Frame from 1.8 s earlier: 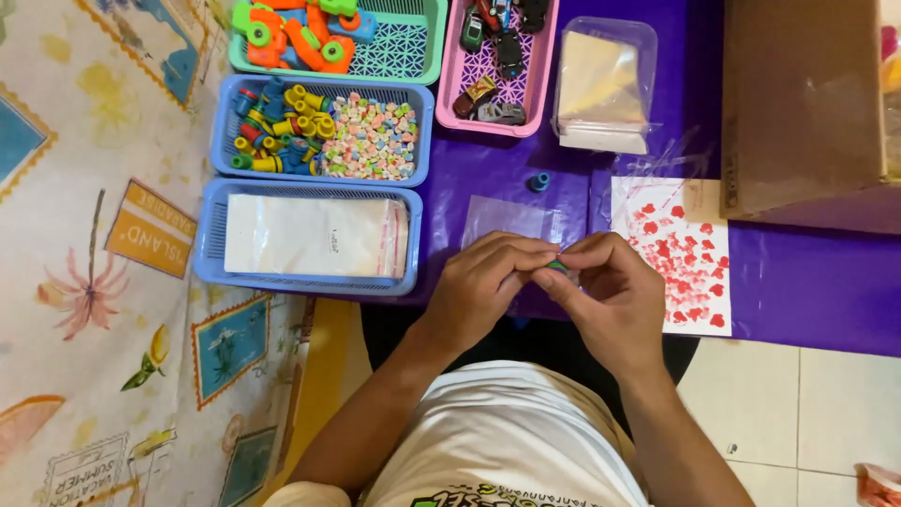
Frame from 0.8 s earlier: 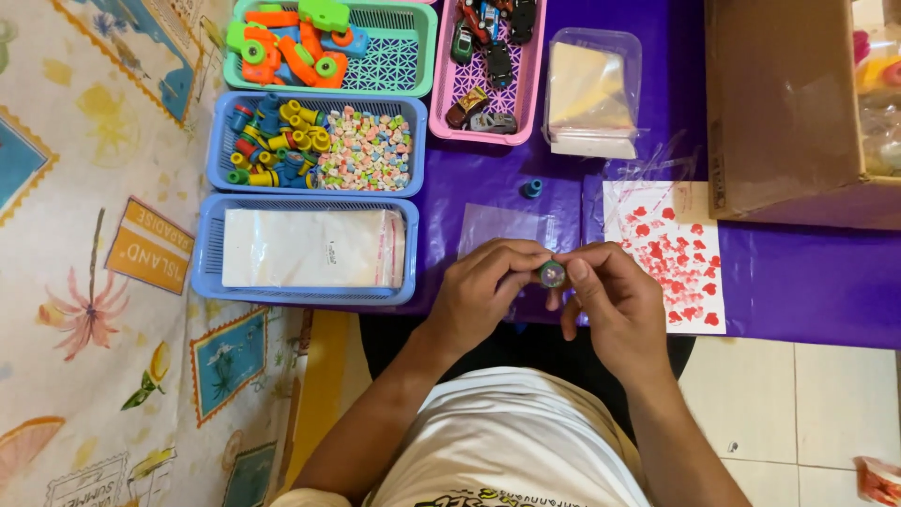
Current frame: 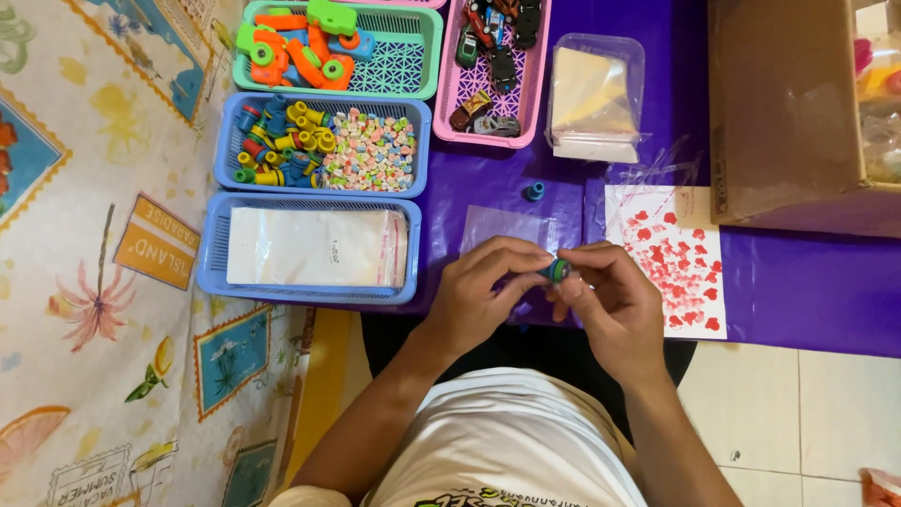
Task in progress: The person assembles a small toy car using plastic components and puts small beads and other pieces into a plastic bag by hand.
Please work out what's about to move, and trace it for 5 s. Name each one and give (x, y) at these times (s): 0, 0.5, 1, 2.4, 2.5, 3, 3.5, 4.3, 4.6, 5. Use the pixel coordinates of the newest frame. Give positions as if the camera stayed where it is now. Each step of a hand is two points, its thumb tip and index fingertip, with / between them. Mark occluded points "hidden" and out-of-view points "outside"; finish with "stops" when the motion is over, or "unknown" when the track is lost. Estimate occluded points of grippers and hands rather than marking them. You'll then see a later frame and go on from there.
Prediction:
blue toy stamp: (553, 270) (558, 274) (565, 283) (550, 283) (555, 284) (558, 283) (554, 287) (557, 291) (576, 306) (559, 289)
green stamp cap: (562, 270) (575, 274) (583, 285) (569, 285) (575, 286) (580, 286) (574, 290) hidden hidden hidden
left hand: (549, 273)/(549, 261) (561, 296)/(557, 255) (568, 293)/(566, 268) (554, 291)/(547, 254) (557, 290)/(553, 246) (565, 294)/(560, 261) (564, 294)/(567, 272) (575, 309)/(577, 278) (594, 321)/(597, 286) (569, 298)/(572, 272)
right hand: (568, 279)/(565, 259) (568, 285)/(574, 257) (576, 290)/(584, 275) (562, 297)/(574, 271) (571, 291)/(575, 274) (575, 295)/(581, 271) (567, 303)/(568, 269) (585, 289)/(546, 287) (589, 275)/(555, 303) (601, 271)/(551, 280)

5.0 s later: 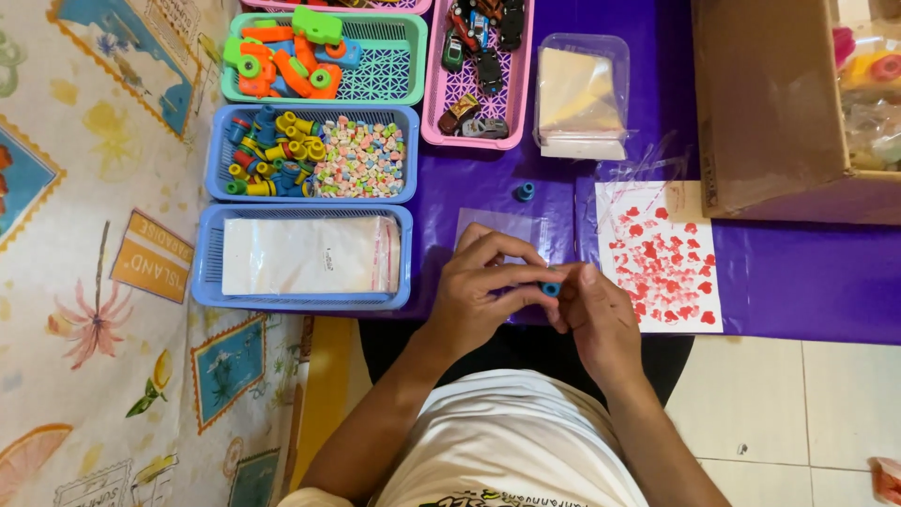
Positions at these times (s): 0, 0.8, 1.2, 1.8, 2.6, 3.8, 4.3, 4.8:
green stamp cap: hidden (545, 296) (553, 294) (559, 291) (563, 297) (562, 285) (577, 294) (552, 273)
left hand: (559, 298)/(562, 272) (541, 275)/(550, 251) (550, 305)/(545, 261) (549, 284)/(550, 285) (550, 290)/(540, 277) (545, 286)/(551, 274) (547, 294)/(545, 274) (530, 288)/(539, 270)
right hand: (592, 269)/(543, 280) (546, 299)/(546, 280) (565, 289)/(537, 292) (550, 298)/(560, 268) (580, 292)/(564, 281) (560, 291)/(561, 273) (585, 299)/(575, 278) (546, 283)/(550, 263)

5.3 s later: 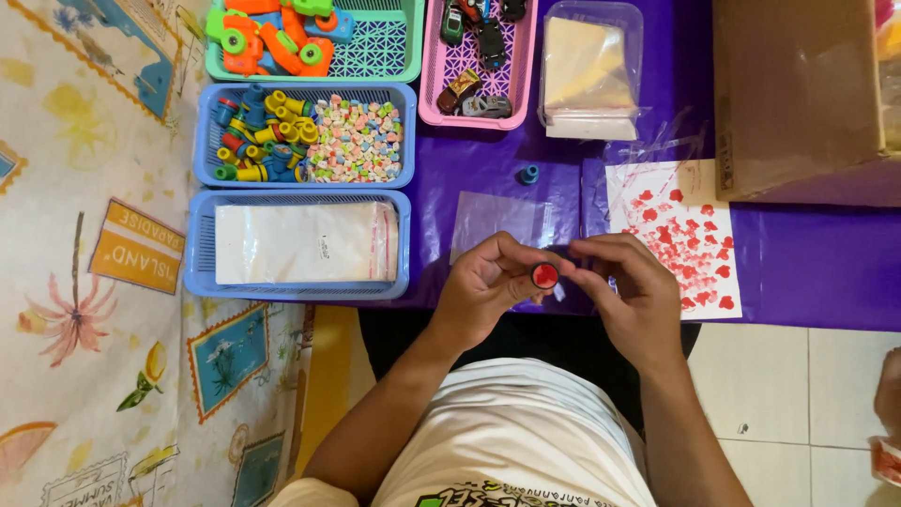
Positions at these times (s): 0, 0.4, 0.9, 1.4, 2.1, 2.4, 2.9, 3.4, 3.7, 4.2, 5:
blue toy stamp: (543, 276) (591, 280) (725, 252) (656, 258) (629, 263) (671, 255) (693, 246) (688, 203) (680, 205) (769, 220) (691, 214)
left hand: (545, 281)/(544, 262) (588, 288)/(580, 270) (626, 287)/(658, 245) (626, 297)/(632, 226) (612, 292)/(629, 225) (622, 295)/(630, 226) (624, 297)/(627, 217) stops
right hand: (569, 271)/(574, 242) (592, 289)/(607, 272) (725, 266)/(740, 245) (655, 264)/(670, 243) (628, 271)/(632, 260) (674, 259)/(682, 241) (703, 249)/(699, 239) (688, 207)/(697, 194) (677, 210)/(684, 199) (771, 227)/(774, 213) (697, 216)/(697, 208)

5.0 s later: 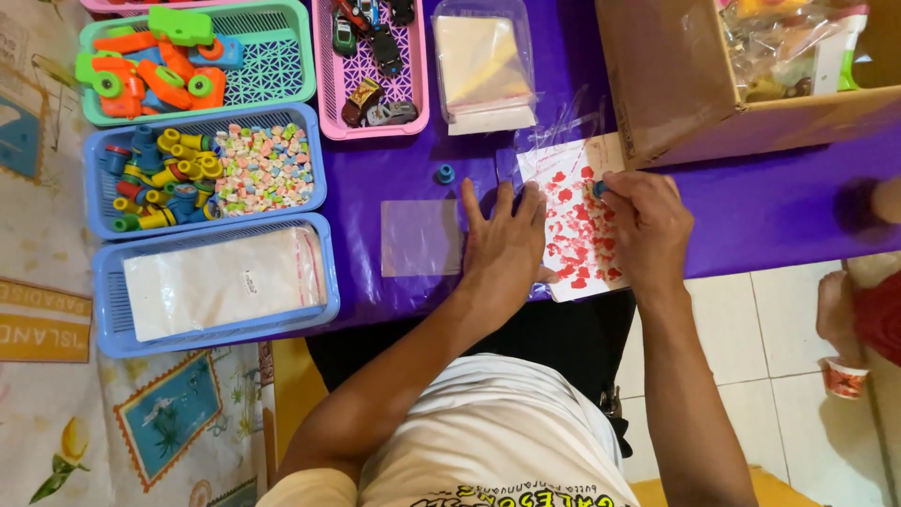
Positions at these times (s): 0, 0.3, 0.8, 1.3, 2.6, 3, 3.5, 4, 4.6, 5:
blue toy stamp: (600, 189) (595, 189) (635, 178) (646, 190) (605, 198) (611, 201) (633, 208) (615, 215) (646, 201) (645, 206)
left hand: (552, 279)/(539, 203) (553, 279)/(540, 203) (551, 279)/(538, 202) (554, 278)/(538, 199) (557, 274)/(533, 210) (558, 276)/(534, 212) (556, 278)/(531, 215) (558, 278)/(531, 219) (555, 277)/(529, 216) (555, 251)/(541, 202)
right hand: (606, 190)/(603, 182) (599, 190)/(598, 185) (639, 182)/(647, 166) (658, 191)/(653, 176) (607, 202)/(611, 191) (608, 208)/(615, 193) (634, 216)/(647, 197) (619, 219)/(622, 207) (647, 206)/(654, 197) (660, 209)/(653, 201)

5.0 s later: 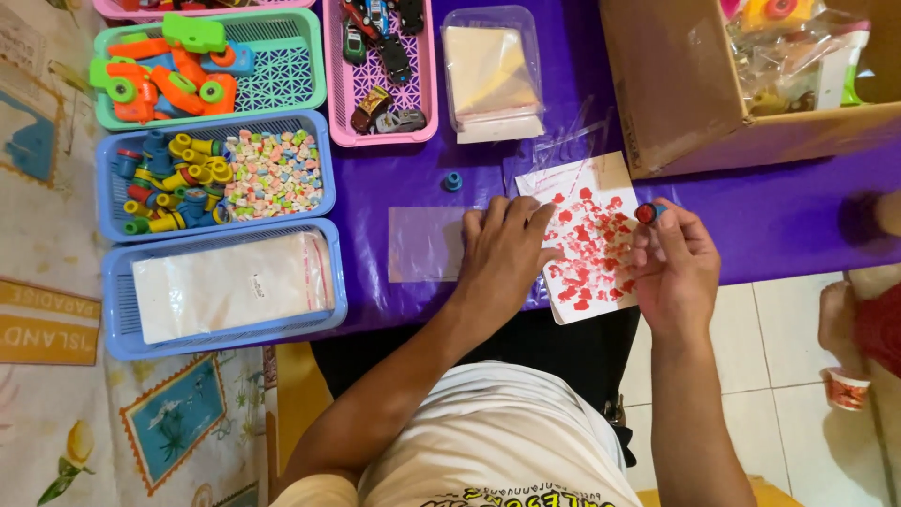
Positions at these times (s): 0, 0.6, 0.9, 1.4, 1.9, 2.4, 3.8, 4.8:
blue toy stamp: (650, 213) (574, 242) (562, 249) (545, 262) (541, 265) (541, 276) (535, 290) (518, 296)
green stamp cap: hidden (489, 262) (493, 262) (515, 263) (520, 268) (526, 276) (535, 304) (520, 302)
left hand: (562, 258)/(548, 208) (495, 277)/(488, 243) (501, 274)/(490, 257) (523, 272)/(521, 238) (529, 277)/(525, 239) (532, 288)/(525, 252) (524, 300)/(521, 300) (502, 307)/(508, 302)
right hand: (665, 216)/(658, 208) (578, 246)/(587, 233) (567, 255)/(577, 240) (550, 269)/(559, 250) (544, 269)/(554, 253) (542, 284)/(556, 268) (537, 298)/(539, 261) (526, 294)/(525, 282)

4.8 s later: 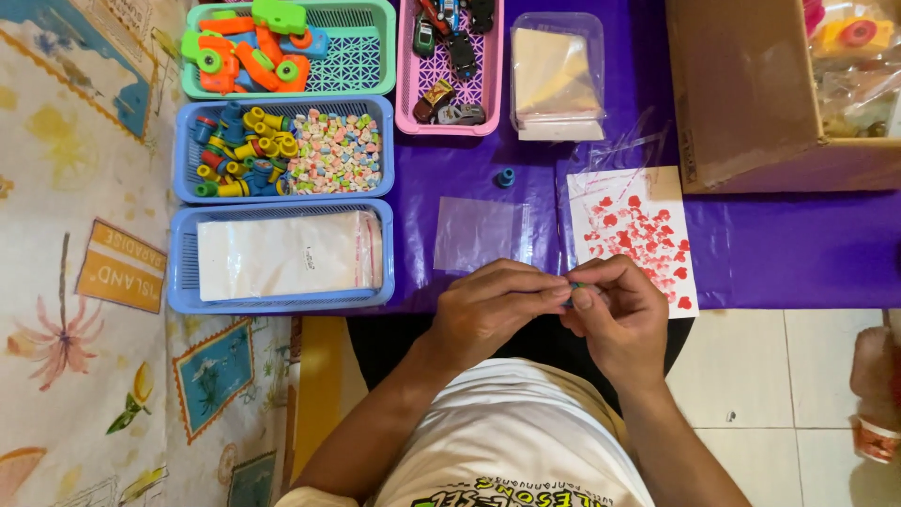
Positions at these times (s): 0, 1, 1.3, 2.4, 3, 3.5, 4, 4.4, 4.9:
blue toy stamp: (574, 290) (563, 296) (561, 296) (552, 286) (550, 294) (548, 301) (531, 300) (533, 299) (538, 297)
green stamp cap: (576, 296) (580, 300) (574, 290) (568, 280) (566, 290) (558, 295) (549, 300) hidden hidden
left hand: (563, 297)/(570, 292) (564, 299)/(565, 278) (565, 304)/(568, 278) (557, 305)/(553, 259) (560, 306)/(555, 277) (562, 315)/(557, 284) (549, 325)/(547, 290) (556, 321)/(546, 286) (559, 316)/(554, 285)
right hand: (578, 291)/(577, 280) (568, 309)/(586, 287) (572, 294)/(575, 279) (563, 290)/(566, 268) (565, 296)/(564, 277) (585, 283)/(539, 280) (570, 291)/(531, 309) (568, 283)/(531, 292) (567, 290)/(532, 288)

